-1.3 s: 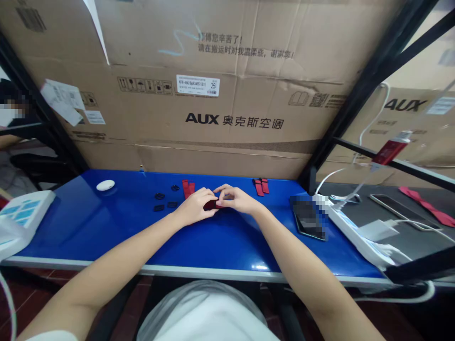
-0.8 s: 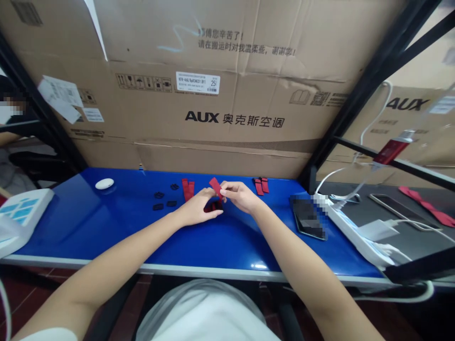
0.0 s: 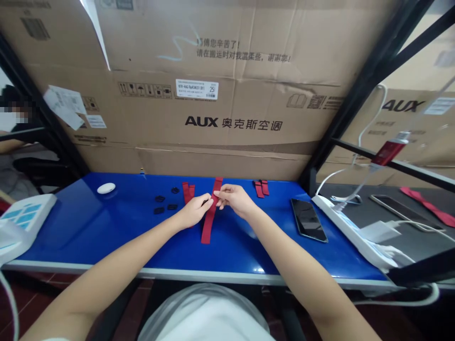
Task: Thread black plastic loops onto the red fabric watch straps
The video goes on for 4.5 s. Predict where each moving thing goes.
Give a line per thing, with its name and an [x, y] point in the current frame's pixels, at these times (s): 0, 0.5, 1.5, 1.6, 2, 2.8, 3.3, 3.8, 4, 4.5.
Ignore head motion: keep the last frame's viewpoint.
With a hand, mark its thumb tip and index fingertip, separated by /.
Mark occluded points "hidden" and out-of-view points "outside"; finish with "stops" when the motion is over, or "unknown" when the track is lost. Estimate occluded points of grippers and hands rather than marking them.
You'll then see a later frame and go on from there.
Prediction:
red fabric watch strap: [211, 210] [198, 192] stops
red fabric watch strap: [259, 189] [258, 185] [217, 207] [216, 208] [218, 210] [212, 199] [226, 187] [213, 206] [194, 202] [183, 193]
left hand: [214, 200]/[210, 207] [183, 184]/[175, 188] [223, 214]/[220, 204] [223, 215]/[219, 208] [222, 216]/[222, 208] [217, 211]/[215, 204] [213, 209]/[210, 218] [213, 197]/[210, 206] [197, 188]/[194, 196] [174, 192]/[167, 190]
right hand: [213, 192]/[217, 193] [243, 196]/[249, 190] [223, 209]/[221, 205] [220, 210]/[222, 207] [218, 208]/[222, 207] [216, 199]/[220, 202] [240, 174]/[244, 177] [215, 191]/[216, 193] [229, 190]/[230, 190] [247, 200]/[254, 195]

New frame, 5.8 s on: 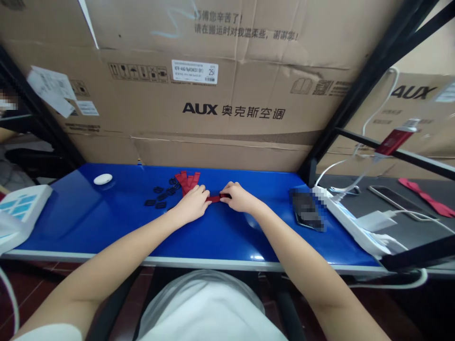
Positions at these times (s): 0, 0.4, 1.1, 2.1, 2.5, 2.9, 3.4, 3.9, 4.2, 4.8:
red fabric watch strap: [215, 198] [213, 200] [212, 201] [225, 181] [220, 183] [231, 195] [244, 194] [238, 195] [220, 196] [219, 195]
left hand: [211, 201]/[209, 200] [218, 207]/[215, 200] [217, 205]/[215, 199] [212, 194]/[207, 199] [207, 191]/[200, 196] [216, 202]/[212, 198] [216, 199]/[212, 196] [215, 191]/[212, 186] stops
right hand: [222, 199]/[219, 198] [218, 204]/[217, 198] [216, 199]/[222, 201] [240, 165]/[243, 167] [239, 170]/[240, 173] [211, 193]/[211, 191] [230, 192]/[232, 194] [222, 193]/[222, 194] [217, 192]/[219, 197] [217, 190]/[218, 195]

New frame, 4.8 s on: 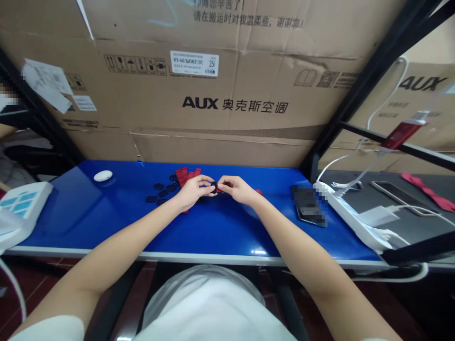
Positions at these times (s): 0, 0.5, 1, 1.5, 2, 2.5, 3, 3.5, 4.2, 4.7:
red fabric watch strap: [220, 190] [212, 185] [233, 180] [235, 183] [222, 188] [219, 191] [219, 191] [213, 188] stops
black plastic loop: [214, 187] [211, 188] [204, 194] [197, 196] [201, 196] [213, 187] [214, 189] [217, 187] [213, 191] [213, 190]
left hand: [217, 188]/[214, 182] [217, 190]/[212, 186] [209, 201]/[208, 198] [204, 203]/[202, 200] [209, 203]/[205, 200] [217, 189]/[215, 184] [217, 190]/[216, 185] [214, 190]/[216, 184] [213, 192]/[215, 188] [211, 193]/[215, 190]
right hand: [218, 186]/[220, 191] [212, 187]/[212, 186] [227, 172]/[229, 175] [228, 172]/[231, 176] [220, 189]/[223, 191] [220, 189]/[220, 192] [218, 190]/[220, 193] [217, 185]/[217, 181] [220, 189]/[221, 190] [218, 190]/[217, 191]

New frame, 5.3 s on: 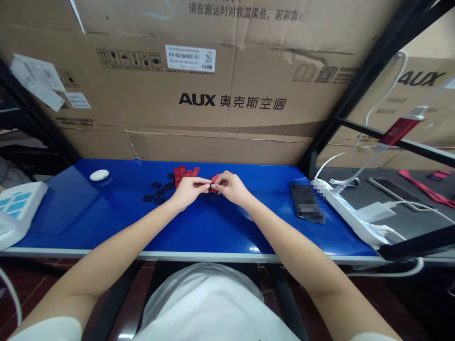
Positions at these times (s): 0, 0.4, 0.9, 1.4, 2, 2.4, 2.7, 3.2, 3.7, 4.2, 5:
black plastic loop: [211, 187] [210, 183] [197, 174] [196, 179] [201, 184] [204, 183] [207, 183] [209, 183] [211, 184] [212, 184] [211, 181]
left hand: [213, 186]/[212, 181] [212, 185]/[212, 180] [196, 172]/[195, 168] [198, 176]/[195, 173] [200, 184]/[197, 184] [209, 186]/[205, 185] [208, 177]/[202, 178] [211, 181]/[204, 178] [214, 190]/[213, 185] [214, 191]/[213, 180] [213, 187]/[208, 179]
right hand: [212, 185]/[217, 188] [217, 187]/[213, 179] [223, 183]/[224, 187] [228, 193]/[227, 185] [232, 190]/[234, 190] [222, 188]/[217, 189] [212, 186]/[211, 180] [213, 180]/[215, 183] [214, 191]/[215, 193] [215, 186]/[215, 187] [210, 189]/[212, 180]

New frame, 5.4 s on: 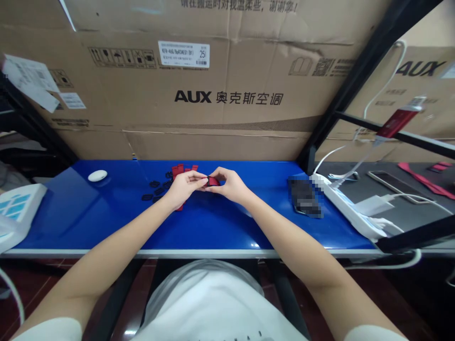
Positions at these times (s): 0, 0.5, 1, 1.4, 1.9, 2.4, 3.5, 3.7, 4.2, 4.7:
red fabric watch strap: hidden hidden hidden [176, 181] [176, 181] [176, 181] [174, 168] [176, 170] [176, 177] [175, 170]
red fabric watch strap: [213, 182] [212, 187] [218, 188] [215, 182] [214, 182] [214, 182] [214, 179] [220, 175] [252, 169] [252, 167]
black plastic loop: [208, 181] [219, 185] [221, 183] [215, 177] [214, 175] [214, 175] [214, 175] [220, 174] [252, 167] [252, 166]
left hand: [208, 181]/[207, 178] [206, 187]/[201, 185] [214, 198]/[216, 193] [215, 192]/[219, 192] [209, 192]/[205, 180] [209, 191]/[205, 180] [196, 181]/[186, 174] [190, 183]/[177, 179] [178, 182]/[172, 177] [173, 182]/[174, 182]
right hand: [207, 190]/[211, 180] [218, 194]/[217, 185] [221, 190]/[216, 177] [225, 186]/[222, 177] [218, 192]/[222, 178] unknown

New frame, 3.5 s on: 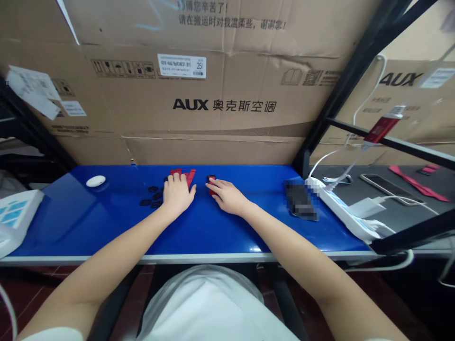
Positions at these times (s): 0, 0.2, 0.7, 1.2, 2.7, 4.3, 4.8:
red fabric watch strap: [173, 173] [174, 175] [175, 181] [173, 175] [226, 193] [241, 195] [235, 199]
red fabric watch strap: [212, 184] [218, 179] [249, 173] stops
black plastic loop: [212, 179] [218, 178] [249, 171] stops
black plastic loop: hidden hidden hidden hidden hidden [161, 184] [190, 184]
left hand: [195, 185]/[184, 179] [189, 187]/[176, 183] [177, 187]/[171, 181] [172, 186]/[172, 186] [212, 192]/[215, 192] [166, 188]/[156, 175] [194, 183]/[193, 181]
right hand: [214, 196]/[207, 185] [217, 194]/[214, 186] [244, 181]/[246, 175] [242, 182]/[244, 175] [219, 192]/[215, 193] [224, 193]/[223, 196] [221, 193]/[217, 196]

